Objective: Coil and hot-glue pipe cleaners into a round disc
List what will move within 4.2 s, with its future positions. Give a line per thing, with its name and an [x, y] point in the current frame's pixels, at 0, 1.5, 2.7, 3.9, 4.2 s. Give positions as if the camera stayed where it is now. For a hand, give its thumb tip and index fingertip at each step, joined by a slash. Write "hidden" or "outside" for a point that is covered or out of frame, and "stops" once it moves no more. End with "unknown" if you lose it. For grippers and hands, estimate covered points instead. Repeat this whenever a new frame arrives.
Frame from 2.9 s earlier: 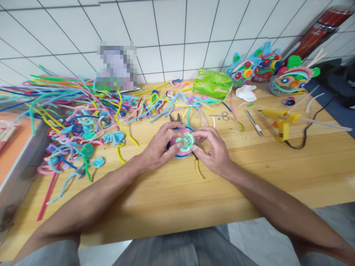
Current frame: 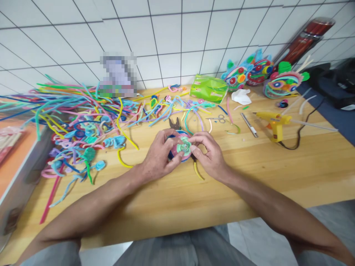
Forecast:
right hand: [190, 146]/[188, 143] [186, 153]/[184, 143] [190, 145]/[191, 148] stops

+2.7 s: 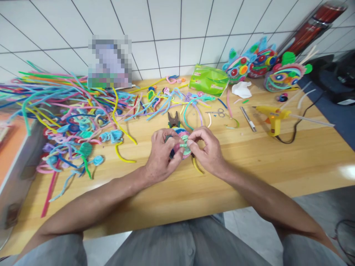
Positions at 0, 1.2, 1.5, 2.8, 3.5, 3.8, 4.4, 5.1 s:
round multicolored pipe cleaner disc: [181, 144] [180, 143] [180, 143] [178, 147] [178, 151] stops
left hand: [181, 148]/[183, 143] [180, 149]/[184, 140] [179, 150]/[183, 139] [177, 143]/[177, 139] [179, 147]/[176, 145] [177, 147]/[175, 147] stops
right hand: [189, 140]/[190, 143] [191, 140]/[188, 141] [190, 141]/[187, 141] [186, 152]/[183, 143] [186, 156]/[183, 148] [186, 157]/[181, 148] [194, 145]/[193, 136] [187, 144]/[190, 135]

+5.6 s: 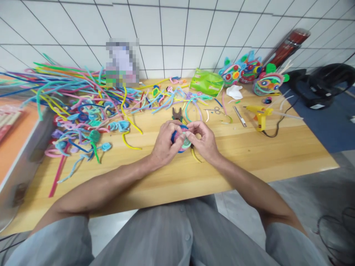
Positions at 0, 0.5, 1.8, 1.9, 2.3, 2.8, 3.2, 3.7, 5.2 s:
round multicolored pipe cleaner disc: [182, 139] [182, 140] [180, 132] stops
yellow hot glue gun: [260, 113] [260, 113] [261, 112] [263, 112] [236, 110] [209, 124] [206, 126] stops
left hand: [183, 135]/[181, 134] [184, 136]/[183, 136] [182, 126]/[178, 116] [182, 127]/[178, 116] [179, 131]/[177, 119] stops
right hand: [184, 132]/[187, 128] [189, 130]/[191, 127] [253, 118]/[259, 119] [251, 116]/[257, 118] [231, 119]/[227, 119] [211, 135]/[210, 139] [209, 136]/[209, 139] stops

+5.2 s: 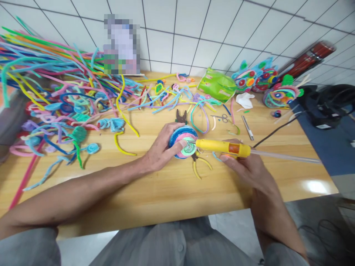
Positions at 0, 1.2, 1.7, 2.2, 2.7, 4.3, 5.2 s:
yellow hot glue gun: [226, 148] [226, 149] [228, 148] [227, 149] [227, 147] [277, 133] [276, 132]
right hand: [219, 156]/[218, 154] [219, 157]/[218, 156] [220, 156]/[218, 154] [220, 156]/[218, 155] [220, 155]/[220, 156] [273, 140]/[277, 144] [228, 114]/[228, 113]

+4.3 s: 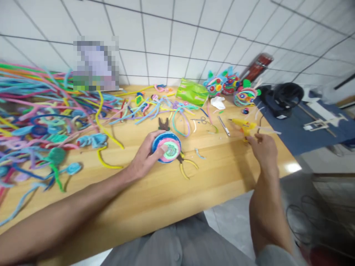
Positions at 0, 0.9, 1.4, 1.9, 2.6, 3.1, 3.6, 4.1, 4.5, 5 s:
left hand: [165, 146]/[164, 134] [165, 147]/[166, 134] [163, 146]/[162, 132] [163, 144]/[159, 131] [164, 143]/[158, 131] [162, 144]/[159, 131] [162, 142]/[158, 129] [163, 144]/[162, 143] [164, 151]/[164, 141] [168, 151]/[165, 139]
right hand: [243, 134]/[247, 136] [203, 117]/[203, 116] [189, 128]/[191, 127] [173, 152]/[172, 137] [174, 150]/[167, 142] [173, 150]/[168, 142] [173, 149]/[169, 141] [172, 148]/[169, 139] [171, 148]/[168, 139] [174, 143]/[169, 139]

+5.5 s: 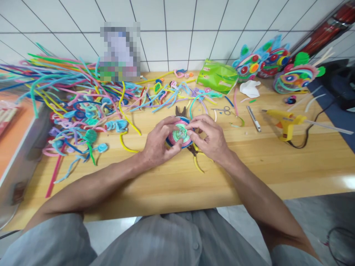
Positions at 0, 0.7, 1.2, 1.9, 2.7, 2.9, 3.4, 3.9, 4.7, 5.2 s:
yellow hot glue gun: [287, 120] [287, 120] [287, 120] [287, 120] [284, 121] [288, 119] [260, 112] [233, 129] [226, 134] [227, 135]
right hand: [188, 131]/[184, 130] [186, 135]/[183, 130] [188, 133]/[184, 131] [188, 133]/[183, 131] [284, 132]/[298, 141] [277, 128]/[298, 134] [234, 126]/[248, 127] [217, 135]/[222, 131] [217, 137]/[215, 133] [219, 136]/[215, 133]

